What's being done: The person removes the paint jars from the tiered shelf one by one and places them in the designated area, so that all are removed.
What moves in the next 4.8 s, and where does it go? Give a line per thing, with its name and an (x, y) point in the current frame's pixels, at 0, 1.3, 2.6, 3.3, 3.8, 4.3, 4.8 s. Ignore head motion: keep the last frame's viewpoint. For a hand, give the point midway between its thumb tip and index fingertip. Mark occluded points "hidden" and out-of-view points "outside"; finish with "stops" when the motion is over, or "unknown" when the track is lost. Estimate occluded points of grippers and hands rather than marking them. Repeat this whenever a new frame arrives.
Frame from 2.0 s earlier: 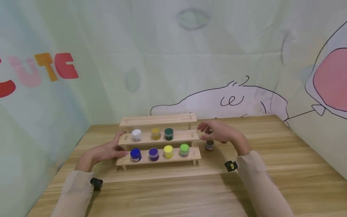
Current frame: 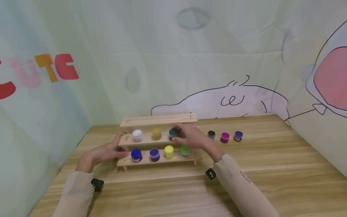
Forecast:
dark green paint jar: (173, 134) (193, 134) (214, 141) (220, 147) stops
right hand: (165, 134) (184, 134) (207, 141) (213, 146) (212, 148) (213, 147) (210, 143)

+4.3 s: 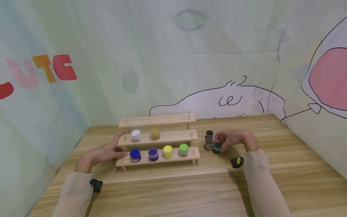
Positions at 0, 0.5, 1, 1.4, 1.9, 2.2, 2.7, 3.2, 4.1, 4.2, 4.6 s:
ochre yellow paint jar: (155, 134) (155, 134) (155, 134) (155, 134) (155, 134) (155, 134) (155, 134) (154, 134) (164, 134) (167, 134) (171, 134)
right hand: (211, 147) (208, 143) (198, 135) (191, 129) (178, 129) (168, 130) (156, 132) (149, 133) (156, 132) (158, 133) (163, 133)

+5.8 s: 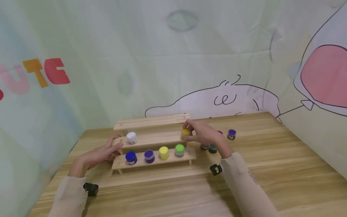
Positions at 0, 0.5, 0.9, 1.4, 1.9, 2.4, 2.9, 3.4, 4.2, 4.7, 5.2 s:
ochre yellow paint jar: (186, 133) (197, 134) (208, 139) (218, 142) (223, 142) (226, 146) stops
right hand: (177, 134) (188, 136) (200, 139) (210, 142) (214, 141) (217, 144) (216, 145) (215, 142) (201, 137) (191, 131) (175, 127)

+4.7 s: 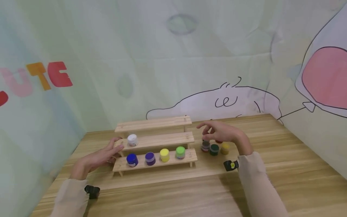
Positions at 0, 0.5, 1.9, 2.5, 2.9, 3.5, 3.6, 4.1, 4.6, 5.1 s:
white paint jar: (132, 140) (132, 140) (132, 140) (132, 140) (132, 141) (130, 139) (130, 139) (132, 141) (139, 141) (150, 139)
right hand: (192, 133) (176, 129) (141, 138) (130, 145) (125, 144) (123, 138) (123, 138) (124, 139) (131, 140) (141, 138)

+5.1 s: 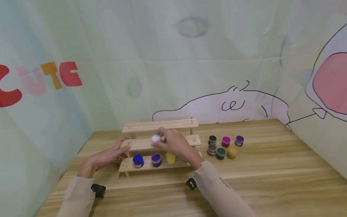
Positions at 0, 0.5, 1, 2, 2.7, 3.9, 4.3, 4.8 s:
white paint jar: (156, 140) (166, 139) (175, 139) (190, 137) (205, 139) (232, 148) (236, 147) (241, 148)
right hand: (148, 139) (158, 138) (166, 139) (181, 136) (196, 139) (223, 146) (227, 146) (233, 146)

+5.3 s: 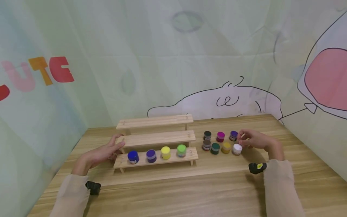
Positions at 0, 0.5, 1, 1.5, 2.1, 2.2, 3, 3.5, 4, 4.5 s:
right hand: (230, 141) (225, 144) (225, 141) (225, 141) (218, 134) (217, 132) (192, 132) (182, 138) (173, 143) (171, 151)

